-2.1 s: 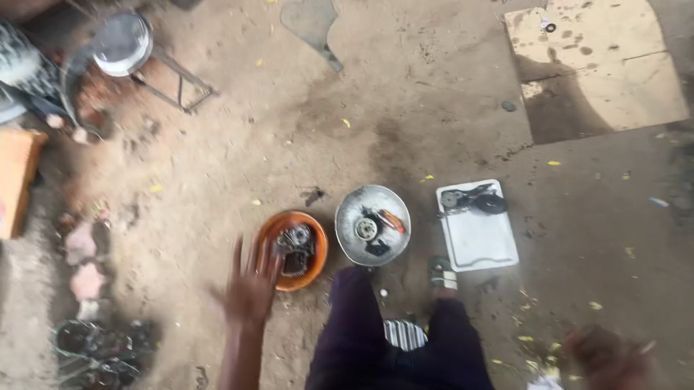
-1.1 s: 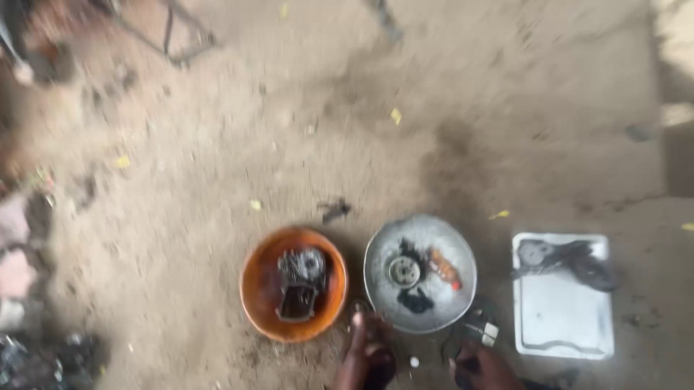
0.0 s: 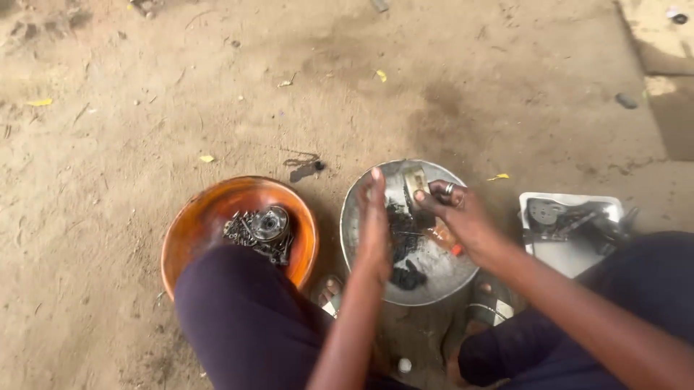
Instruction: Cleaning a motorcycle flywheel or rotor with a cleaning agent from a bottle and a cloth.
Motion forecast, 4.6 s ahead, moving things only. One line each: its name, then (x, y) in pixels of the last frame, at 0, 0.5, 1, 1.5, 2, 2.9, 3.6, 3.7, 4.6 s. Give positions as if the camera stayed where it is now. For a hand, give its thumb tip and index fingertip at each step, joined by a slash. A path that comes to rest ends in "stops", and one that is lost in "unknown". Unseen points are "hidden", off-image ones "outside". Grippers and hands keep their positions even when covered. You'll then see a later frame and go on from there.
metal flywheel rotor: (415, 188) (390, 197) (375, 161) (359, 182) (367, 211) (344, 179) (342, 161) (336, 174) (355, 194)
left hand: (380, 175)/(362, 183) (359, 202)/(372, 157) (395, 184)/(380, 138) (382, 185)/(378, 145) (383, 207)/(392, 157) (352, 195)/(360, 139) (361, 185)/(360, 133) (351, 193)/(353, 133) (372, 214)/(373, 146)
right hand: (415, 195)/(414, 201) (441, 207)/(438, 196) (423, 220)/(427, 210) (470, 170)/(421, 189) (446, 239)/(425, 201) (391, 229)/(386, 221) (390, 219)/(390, 221) (396, 210)/(397, 207) (393, 215)/(395, 194)

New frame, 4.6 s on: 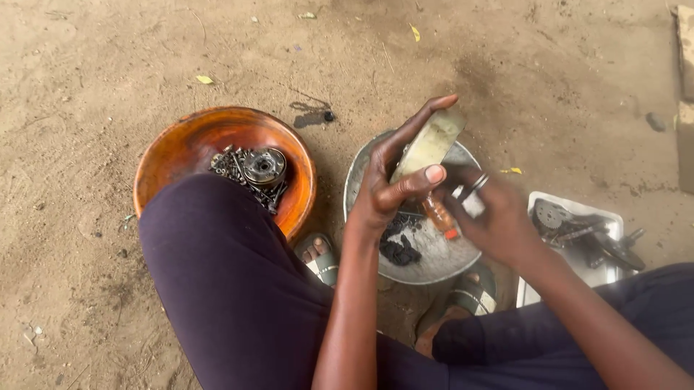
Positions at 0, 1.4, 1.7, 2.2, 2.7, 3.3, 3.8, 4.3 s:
metal flywheel rotor: (430, 149) (451, 150) (445, 151) (439, 149) (423, 165) (439, 166) (434, 160) (440, 159)
left hand: (435, 179)/(444, 105) (451, 183)/(463, 101) (452, 177)/(451, 100) (447, 169)/(438, 96) (366, 176)/(427, 114) (397, 182)/(439, 121) (412, 172)/(420, 116) (445, 172)/(435, 108)
right hand: (439, 191)/(445, 169) (458, 191)/(478, 186) (452, 211)/(438, 190) (471, 215)/(455, 195) (451, 213)/(456, 206) (420, 235)/(412, 210) (423, 223)/(422, 207) (433, 216)/(431, 207)

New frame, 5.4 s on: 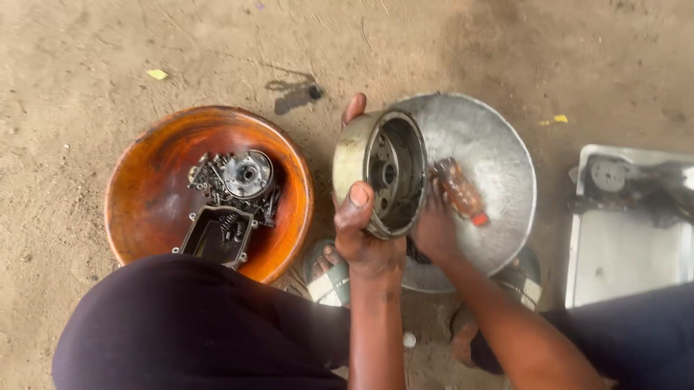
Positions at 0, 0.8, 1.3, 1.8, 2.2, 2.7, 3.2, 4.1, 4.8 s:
metal flywheel rotor: (381, 173) (391, 184) (400, 181) (462, 202) (492, 217) (505, 247) (475, 228) (497, 220) (520, 239)
plastic bottle with red cap: (459, 191) (434, 208) (462, 174) outside outside outside outside outside outside
left hand: (357, 196)/(371, 149) (370, 209)/(363, 114) (388, 195)/(376, 101) (456, 186)/(444, 124) (502, 241)/(494, 130) (517, 291)/(523, 157) (409, 214)/(464, 137) (484, 204)/(482, 139) (513, 217)/(522, 150)
right hand: (407, 213)/(420, 182) (432, 183)/(434, 171) (461, 167)/(453, 163) outside outside outside outside outside outside

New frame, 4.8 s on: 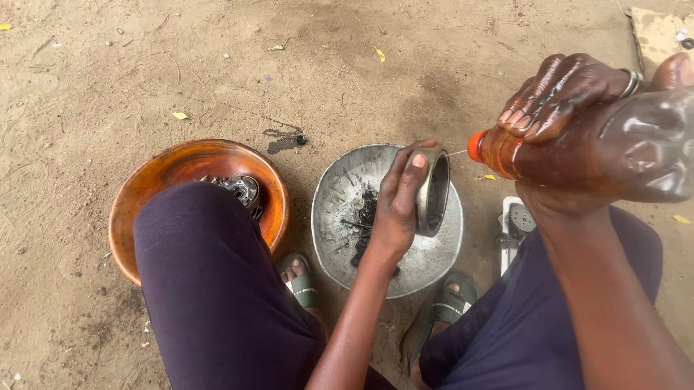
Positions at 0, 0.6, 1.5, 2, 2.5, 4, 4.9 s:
metal flywheel rotor: (432, 192) (428, 188) (425, 189) (442, 204) (436, 201) (436, 195) (445, 186)
plastic bottle with red cap: (596, 148) (570, 142) (570, 131) (611, 133) (611, 132) (598, 136) (607, 128)
left hand: (421, 164)/(434, 143) (417, 158)/(431, 140) (399, 157)/(432, 134) (398, 173)/(465, 166) (392, 163)/(444, 149) (418, 182)/(445, 134) (450, 187)/(446, 135)
right hand: (647, 127)/(559, 138) (629, 122)/(541, 144) (640, 107)/(546, 122) outside/(573, 140) (690, 102)/(569, 145) (689, 78)/(583, 117) (680, 118)/(613, 98)

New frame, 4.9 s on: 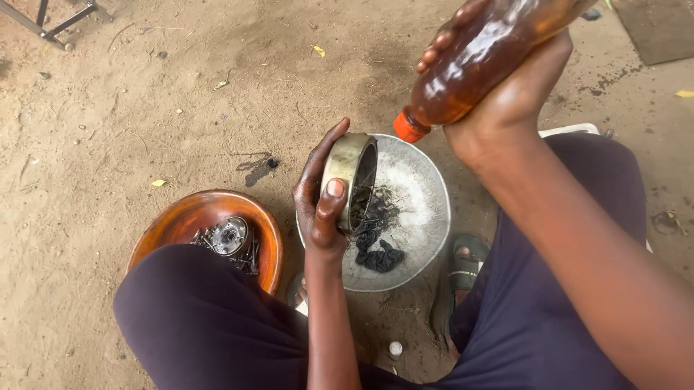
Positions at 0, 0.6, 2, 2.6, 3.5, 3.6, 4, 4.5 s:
metal flywheel rotor: (350, 182) (348, 181) (333, 176) (304, 176) (288, 184) stops
plastic bottle with red cap: (488, 52) (508, 57) (457, 126) (403, 136) (379, 204) (385, 199) stops
dark cleaning cloth: (381, 258) (381, 258) (381, 258) (381, 258) (381, 258) (381, 258) (379, 259) (371, 233)
left hand: (340, 190)/(341, 126) (343, 191)/(340, 125) (321, 176)/(315, 128) (292, 173)/(281, 140) (280, 181)/(270, 157) (280, 180)/(275, 156) (269, 183)/(269, 159) (270, 173)/(266, 151)
right hand: (560, 7)/(476, 19) (637, 35)/(488, 66) (529, 74)/(430, 126) (435, 89)/(393, 121) (396, 223)/(393, 196) (378, 236)/(384, 216) (388, 261)/(390, 259) (372, 216)/(372, 220)

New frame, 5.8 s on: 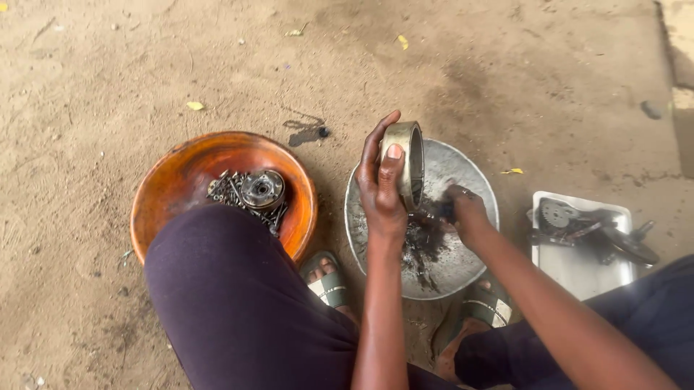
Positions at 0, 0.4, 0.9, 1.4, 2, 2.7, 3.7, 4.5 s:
metal flywheel rotor: (403, 165) (400, 167) (403, 165) (420, 149) (424, 172) (449, 182) (482, 176) (469, 177)
dark cleaning cloth: (451, 204) (468, 187) (470, 168) (482, 171) (509, 161) (470, 189) (533, 223) (528, 174)
left hand: (394, 151)/(390, 116) (389, 150)/(387, 115) (403, 150)/(395, 120) (421, 148)/(409, 109) (416, 155)/(408, 111) (466, 178)/(454, 129) (512, 194)/(491, 139) (437, 170)/(445, 135)
right hand: (449, 189)/(446, 195) (455, 183)/(459, 173) (447, 161)/(461, 192) (465, 164)/(473, 187) (475, 189)/(474, 153) (453, 224)/(450, 201) (486, 208)/(473, 216) (493, 174)/(460, 176)

